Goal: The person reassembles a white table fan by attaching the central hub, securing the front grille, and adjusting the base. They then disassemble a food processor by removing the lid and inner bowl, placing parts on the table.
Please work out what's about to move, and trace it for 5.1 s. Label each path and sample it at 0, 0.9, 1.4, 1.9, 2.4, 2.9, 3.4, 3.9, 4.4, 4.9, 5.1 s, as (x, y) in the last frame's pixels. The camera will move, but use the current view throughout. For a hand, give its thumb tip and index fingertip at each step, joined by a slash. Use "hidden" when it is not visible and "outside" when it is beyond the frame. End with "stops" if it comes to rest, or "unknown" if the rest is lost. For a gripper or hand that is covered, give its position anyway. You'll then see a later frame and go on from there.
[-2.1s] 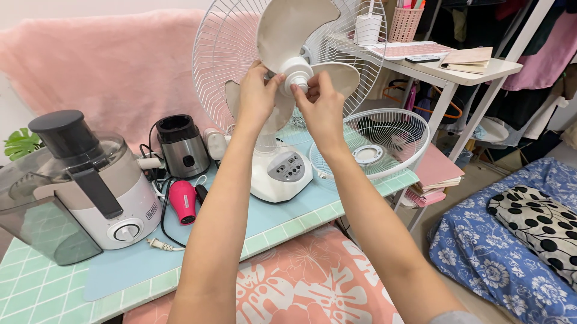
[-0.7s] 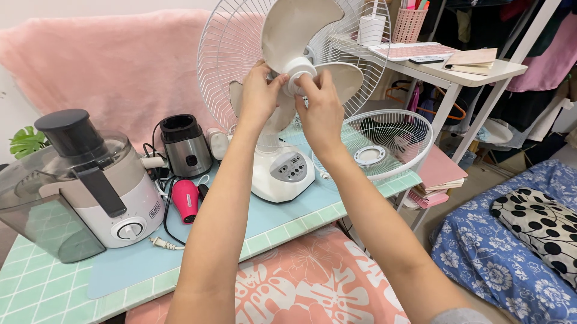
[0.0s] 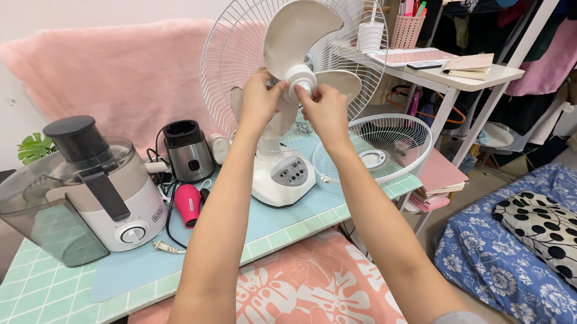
right hand: (295, 88)/(306, 103) (294, 95)/(311, 87) (297, 103)/(297, 89) (295, 91)/(310, 96) (296, 103)/(307, 89) (297, 93)/(312, 91) (294, 101)/(300, 86) (294, 99)/(306, 90) (294, 102)/(306, 95) (289, 93)/(308, 104) (296, 105)/(311, 95)

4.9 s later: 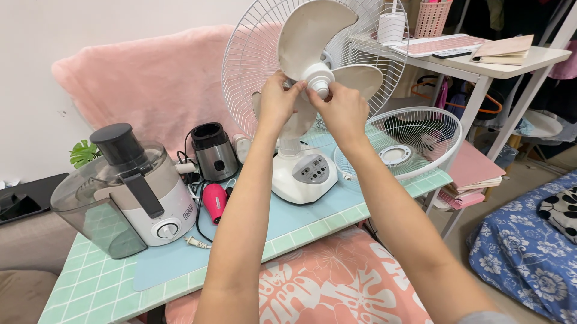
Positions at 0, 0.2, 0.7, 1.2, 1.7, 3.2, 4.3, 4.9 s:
right hand: (306, 90)/(325, 101) (313, 102)/(328, 91) (313, 80)/(330, 81) (306, 91)/(320, 74) (303, 90)/(329, 78) (314, 98)/(323, 84) (307, 97)/(326, 96) (316, 78)/(317, 104)

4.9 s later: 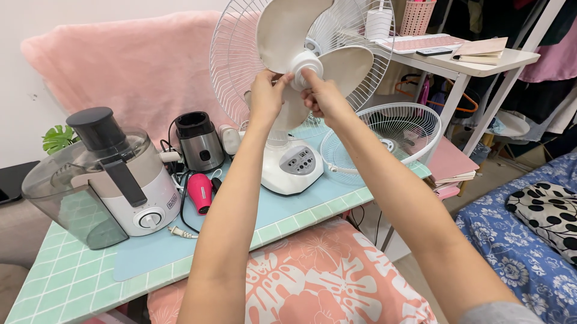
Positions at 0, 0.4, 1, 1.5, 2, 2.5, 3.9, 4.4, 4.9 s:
left hand: (291, 74)/(288, 77) (291, 73)/(287, 77) (290, 72)/(287, 73) (290, 74)/(287, 77) (290, 74)/(285, 75) (290, 75)/(286, 76) (353, 115)/(341, 94) (394, 173)/(388, 152) (398, 167)/(399, 158)
right hand: (305, 70)/(306, 96) (296, 80)/(315, 90) (306, 67)/(304, 93) (298, 74)/(310, 93) (297, 80)/(310, 97) (300, 72)/(307, 94) (405, 109)/(400, 118) (426, 150)/(425, 148) (420, 170)/(420, 168)

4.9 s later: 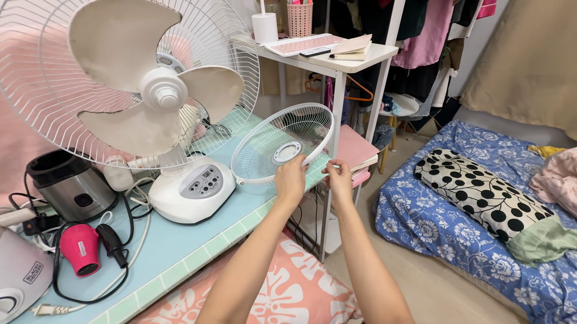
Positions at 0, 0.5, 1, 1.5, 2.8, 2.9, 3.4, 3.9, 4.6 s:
white front fan grille: (285, 144) (294, 145) (296, 146) (251, 127) (177, 91) (178, 90) (174, 89) stops
left hand: (306, 167)/(305, 159) (302, 165)/(300, 157) (270, 174)/(272, 161) (179, 177)/(180, 160) (75, 156)/(60, 132) (76, 154)/(61, 131) (99, 164)/(85, 141) (116, 170)/(104, 152) (120, 177)/(91, 156)
right hand: (329, 164)/(329, 162) (315, 173)/(313, 173) (306, 164)/(295, 162) (303, 141)/(285, 132) (259, 94)/(274, 84) (260, 93)/(276, 84) (249, 82)/(271, 65) (242, 73)/(269, 51) (241, 72)/(266, 48)

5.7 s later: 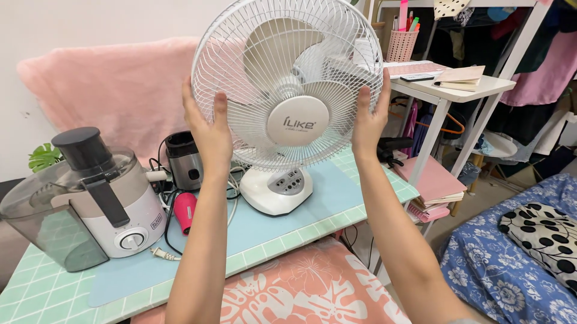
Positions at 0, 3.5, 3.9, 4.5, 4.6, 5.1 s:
white front fan grille: (291, 95) (292, 96) (294, 96) (285, 103) (284, 104) (282, 107)
right hand: (365, 87)/(385, 69) (370, 91)/(378, 82) (376, 90)/(379, 81) (386, 100)/(371, 98) (384, 97)/(368, 95) (381, 88)/(360, 84)

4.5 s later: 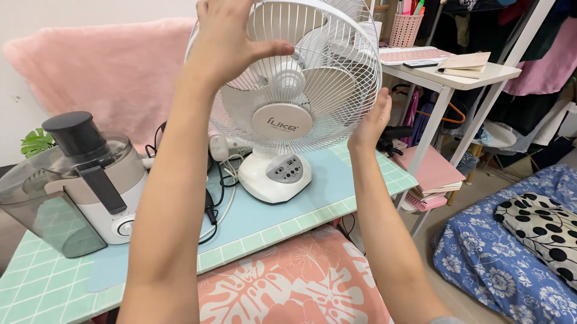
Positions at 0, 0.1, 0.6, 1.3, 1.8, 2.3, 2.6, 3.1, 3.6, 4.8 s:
white front fan grille: (283, 92) (282, 93) (280, 97) (289, 78) stops
left hand: (288, 56)/outside (285, 58)/outside (199, 97)/(186, 78) (205, 72)/(179, 60) (214, 73)/(186, 65) (211, 74)/(186, 63) (208, 72)/(188, 60) stops
right hand: (388, 90)/(372, 88) (385, 87)/(369, 84) (383, 78)/(361, 73) (389, 54)/(379, 62) (383, 54)/(374, 61) (380, 57)/(372, 63) (382, 59)/(374, 66) (381, 85)/(380, 70) (308, 154)/(311, 141) (301, 153)/(299, 149)

